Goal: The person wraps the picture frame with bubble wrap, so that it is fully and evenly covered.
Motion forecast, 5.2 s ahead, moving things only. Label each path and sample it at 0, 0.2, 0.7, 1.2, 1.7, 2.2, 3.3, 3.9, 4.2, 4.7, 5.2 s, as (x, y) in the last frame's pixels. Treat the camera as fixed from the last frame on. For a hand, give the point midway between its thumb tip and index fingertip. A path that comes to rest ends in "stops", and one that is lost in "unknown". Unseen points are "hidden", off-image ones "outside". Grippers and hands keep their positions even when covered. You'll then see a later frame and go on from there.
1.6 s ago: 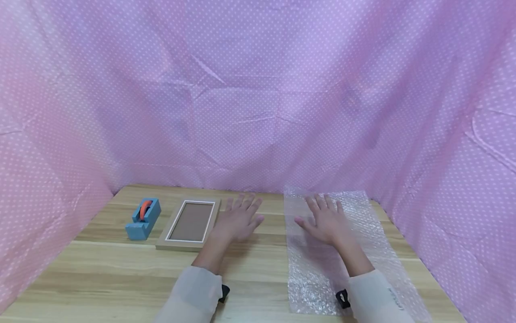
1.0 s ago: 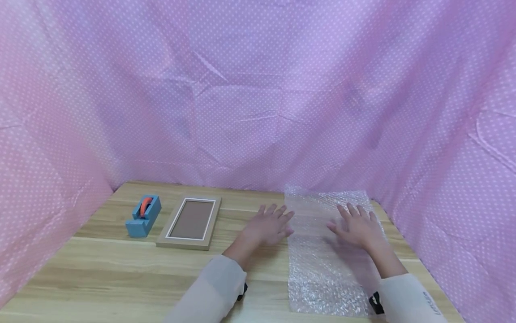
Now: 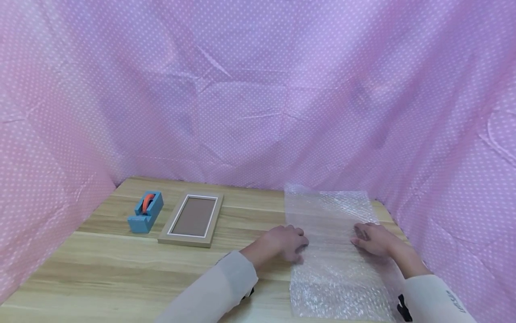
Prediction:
clear bubble wrap sheet: (340, 247) (338, 247) (321, 246) (307, 245) (299, 246) (301, 245) (295, 246) (297, 246) (297, 246) (295, 245) (293, 244)
left hand: (304, 257) (302, 259) (290, 265) (282, 272) (280, 275) (267, 247) (258, 253) (258, 254) (258, 253) (251, 241) (207, 200)
right hand: (355, 235) (352, 234) (338, 233) (324, 229) (310, 225) (321, 234) (321, 233) (353, 241) (358, 247) (357, 252) (356, 252)

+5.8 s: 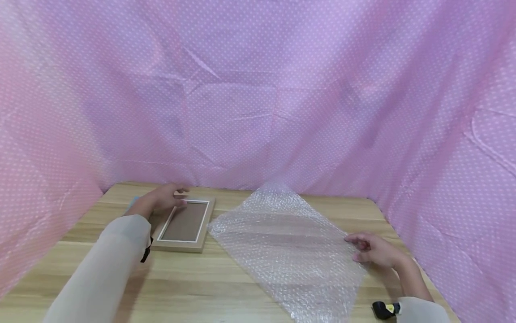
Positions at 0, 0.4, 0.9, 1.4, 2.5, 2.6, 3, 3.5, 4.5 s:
wooden picture frame: (185, 223) (185, 223) (185, 222) (185, 221) (182, 215) (181, 215) (195, 206) (227, 204) (276, 218)
left hand: (182, 197) (182, 199) (177, 201) (176, 199) (168, 179) (168, 178) (178, 169) (207, 167) (260, 183)

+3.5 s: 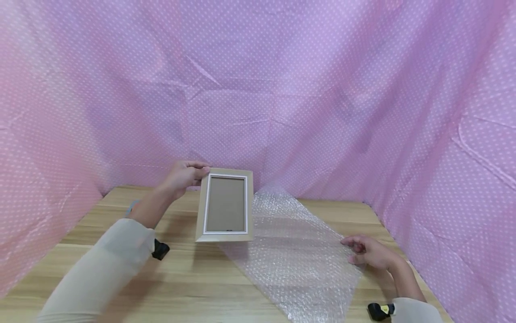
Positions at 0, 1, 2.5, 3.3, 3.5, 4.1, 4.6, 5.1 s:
wooden picture frame: (226, 205) (274, 220) (286, 234) (285, 240) (288, 241) (291, 245) stops
left hand: (206, 170) (258, 186) (273, 197) (267, 210) (268, 212) (272, 219) (271, 222) (271, 231)

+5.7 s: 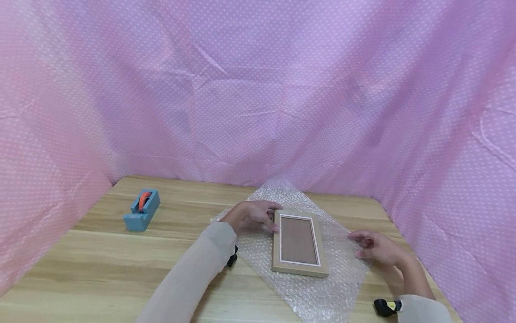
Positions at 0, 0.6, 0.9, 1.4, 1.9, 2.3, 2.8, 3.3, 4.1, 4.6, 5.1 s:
right hand: (353, 248) (365, 250) (365, 251) (362, 236) (342, 226) (309, 227) (287, 236) (281, 243) (289, 244) stops

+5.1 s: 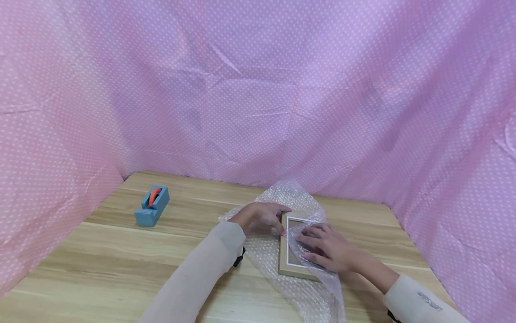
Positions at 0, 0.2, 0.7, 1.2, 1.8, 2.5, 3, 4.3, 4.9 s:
clear bubble wrap sheet: (291, 246) (291, 246) (291, 246) (292, 246) (295, 246) (304, 247) (305, 248) (304, 248) (300, 246)
left hand: (289, 225) (289, 226) (285, 223) (243, 211) (236, 219) (301, 220) (314, 239) (281, 225) (277, 224)
right hand: (300, 249) (305, 250) (306, 251) (312, 252) (314, 255) (317, 258) (322, 248) (319, 253) (310, 251)

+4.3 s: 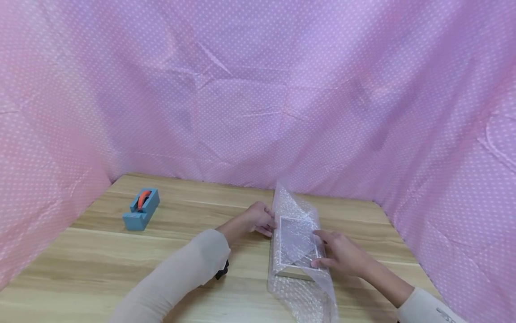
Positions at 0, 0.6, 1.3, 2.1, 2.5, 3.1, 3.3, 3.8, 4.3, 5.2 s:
clear bubble wrap sheet: (297, 248) (293, 246) (273, 242) (272, 241) (271, 240) (272, 242) (273, 243) (275, 248) (274, 248) (270, 245)
wooden picture frame: (298, 243) (294, 240) (273, 236) stops
left hand: (274, 226) (270, 224) (250, 221) (249, 218) (250, 212) (252, 207) (253, 206) (254, 211) (244, 218) (246, 223)
right hand: (312, 252) (303, 251) (283, 245) (278, 245) (278, 247) (280, 250) (281, 250) (283, 253) (282, 250) (276, 240)

